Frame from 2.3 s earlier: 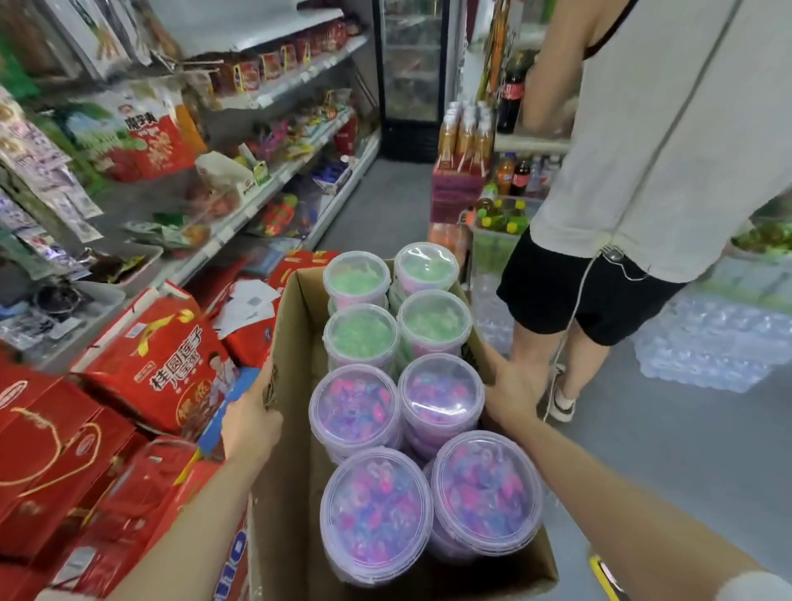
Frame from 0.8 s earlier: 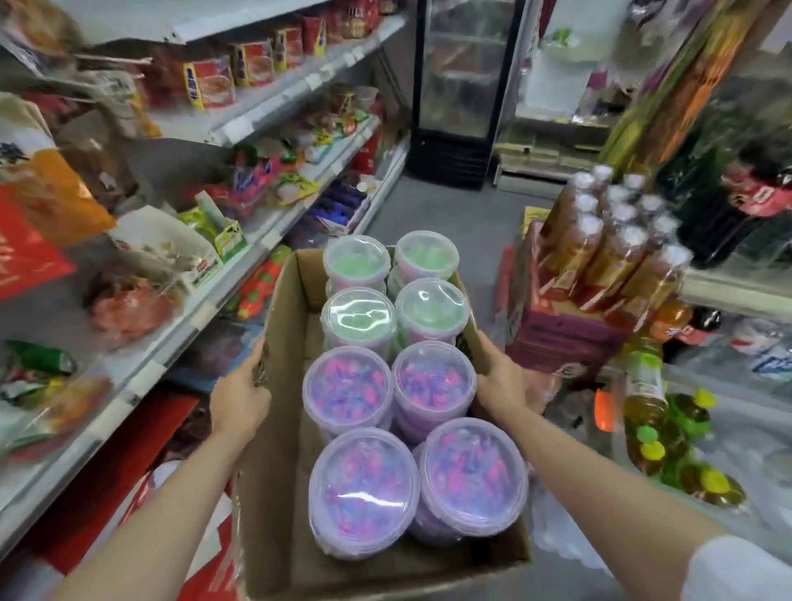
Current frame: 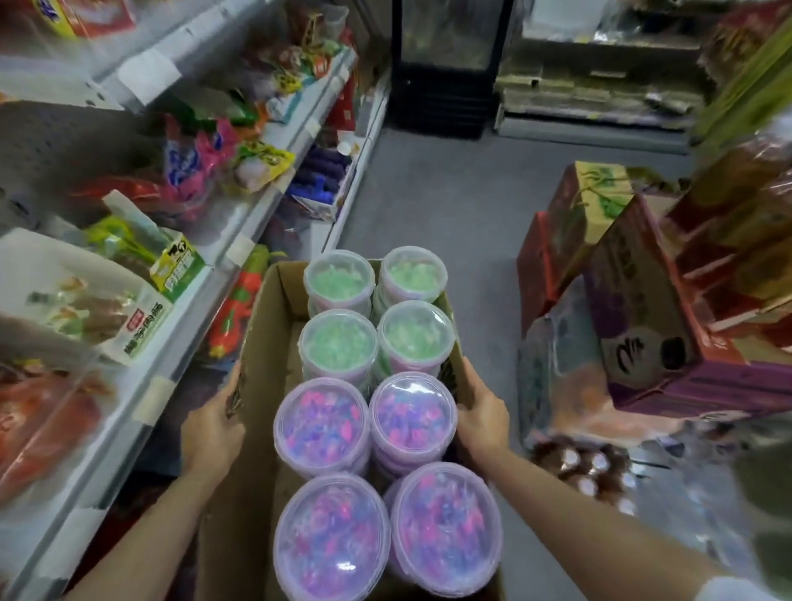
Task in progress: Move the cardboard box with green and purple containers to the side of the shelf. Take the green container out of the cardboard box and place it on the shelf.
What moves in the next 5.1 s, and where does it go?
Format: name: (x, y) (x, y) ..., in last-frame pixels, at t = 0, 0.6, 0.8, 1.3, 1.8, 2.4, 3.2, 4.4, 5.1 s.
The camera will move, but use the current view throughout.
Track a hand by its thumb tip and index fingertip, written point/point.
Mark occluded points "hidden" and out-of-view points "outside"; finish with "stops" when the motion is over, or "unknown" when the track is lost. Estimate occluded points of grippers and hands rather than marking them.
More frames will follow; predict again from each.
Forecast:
open cardboard box: (350, 446) (291, 418) (298, 420) (309, 381) (278, 113) stops
tub of green laundry pods: (339, 281) (316, 312) (305, 320) (305, 326) (307, 328) (309, 328) (284, 210) outside outside
tub of green laundry pods: (413, 276) (375, 310) (366, 317) (368, 328) (369, 331) (370, 328) (406, 218) outside outside
tub of green laundry pods: (338, 344) (309, 364) (298, 376) (287, 382) stops
tub of green laundry pods: (416, 335) (370, 360) (359, 372) (351, 387) stops
left hand: (229, 428)/(234, 365) (221, 428)/(226, 375) (228, 430)/(226, 384) (229, 430)/(221, 384) (219, 418)/(217, 379) (291, 317)/(296, 313) (253, 206)/(249, 207) outside outside
right hand: (442, 396)/(457, 346) (391, 413)/(404, 373) (388, 427)/(399, 383) (385, 449)/(399, 406) (394, 435)/(405, 406) (377, 339)/(385, 343) (427, 228)/(434, 224) outside outside

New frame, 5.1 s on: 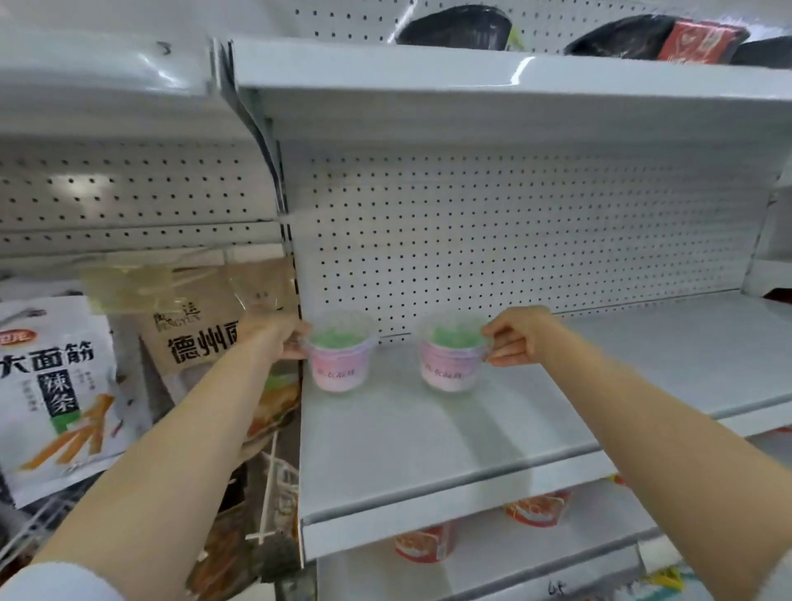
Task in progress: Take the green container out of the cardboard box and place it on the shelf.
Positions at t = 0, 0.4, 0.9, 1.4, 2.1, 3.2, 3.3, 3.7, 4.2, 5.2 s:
tub of green laundry pods: (452, 352) (412, 341) (405, 341) stops
left hand: (310, 338)/(305, 333) (305, 338)/(296, 333) (316, 333)/(305, 334) (338, 371)/(328, 334) (354, 361)/(315, 344) outside/(351, 571) outside outside outside outside
right hand: (482, 340)/(483, 337) (437, 325)/(438, 321) (426, 323)/(429, 322) (414, 357)/(420, 332) (405, 355)/(420, 334) outside outside outside outside unknown

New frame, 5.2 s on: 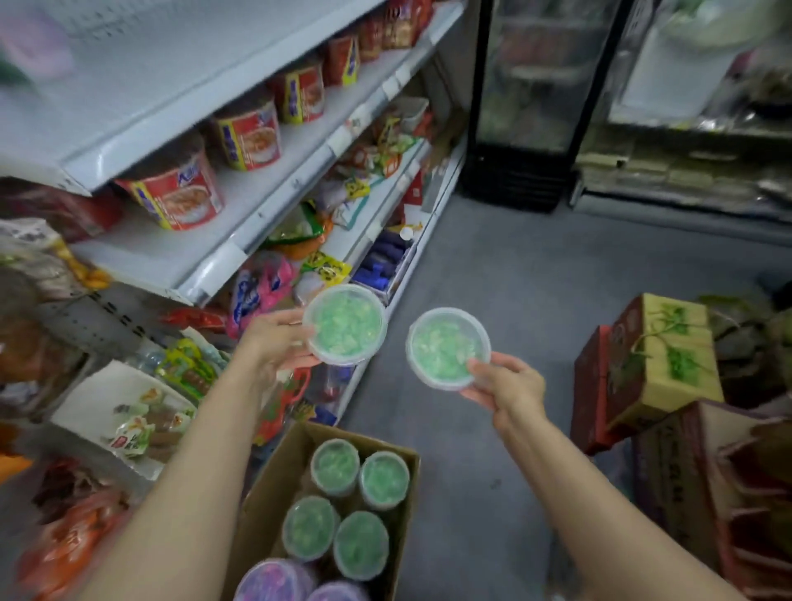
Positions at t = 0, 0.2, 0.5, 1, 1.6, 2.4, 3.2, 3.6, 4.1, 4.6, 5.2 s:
tub of green laundry pods: (345, 325) (372, 256) (356, 146) (286, 11) (161, 0) outside (94, 18) stops
tub of green laundry pods: (448, 348) (489, 274) (476, 164) outside outside outside outside outside (152, 4) stops
left hand: (317, 334)/(315, 320) (332, 267)/(334, 255) (316, 162)/(313, 159) (245, 28)/(242, 28) (112, 24)/(113, 10) (189, 29)/(116, 48) (138, 39)/(74, 54) (138, 36)/(73, 51) (133, 1)/outside (237, 25)/outside (375, 182)/(347, 141)
right hand: (466, 364)/(480, 358) (502, 293)/(518, 289) (491, 188)/(499, 190) (411, 27)/(421, 36) outside (189, 13)/outside (165, 16)/outside (162, 14)/outside outside (285, 3)/outside (402, 162)/(406, 125)

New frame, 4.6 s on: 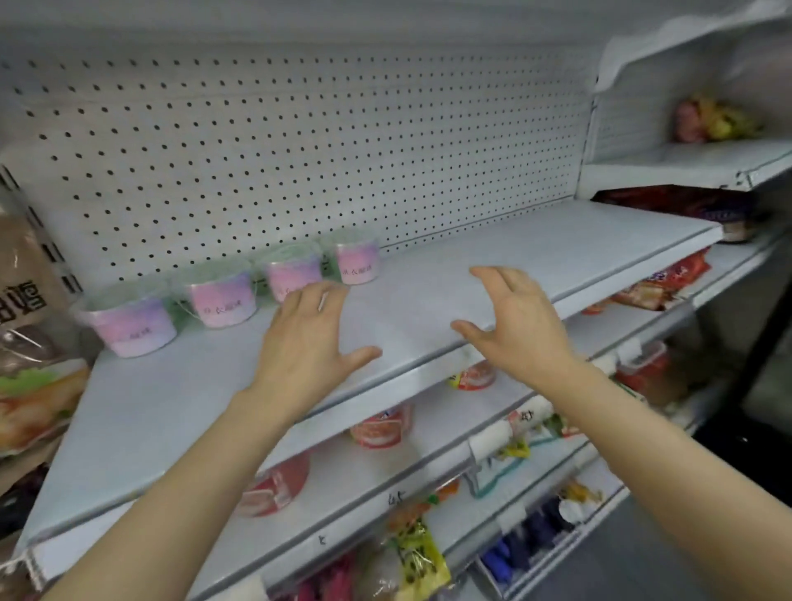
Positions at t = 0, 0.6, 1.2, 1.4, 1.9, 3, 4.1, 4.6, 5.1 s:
tub of green laundry pods: hidden hidden outside outside outside outside (31, 431) (72, 369) (89, 364)
tub of green laundry pods: hidden hidden outside outside outside outside (223, 445) (215, 327) (223, 329)
left hand: (378, 348)/(344, 287) outside/(448, 594) outside outside outside outside outside (30, 356)/(15, 365) (65, 400)/(54, 381)
right hand: (457, 326)/(478, 274) outside outside outside outside outside (264, 503)/(270, 507) (235, 329)/(245, 321) (256, 342)/(262, 321)

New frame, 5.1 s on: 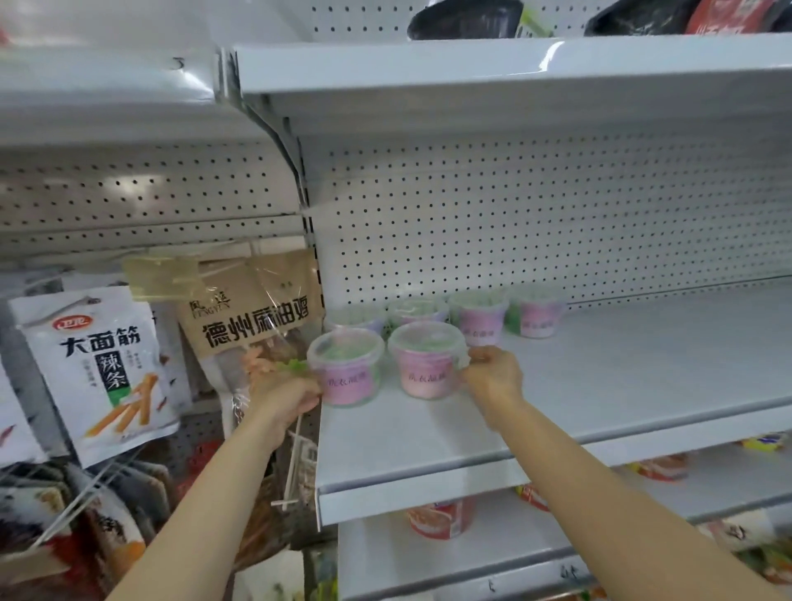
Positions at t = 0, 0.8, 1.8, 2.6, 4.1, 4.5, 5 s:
tub of green laundry pods: (346, 366) (354, 362) (356, 363) (254, 397) hidden hidden hidden
tub of green laundry pods: (427, 358) (431, 353) (432, 353) (322, 402) hidden hidden hidden
left hand: (330, 389)/(322, 373) (380, 387)/(335, 365) (376, 394)/(329, 363) (312, 532)/(321, 417) outside outside outside
right hand: (458, 375)/(462, 357) (425, 382)/(449, 338) (441, 383)/(479, 339) outside/(629, 560) outside outside outside

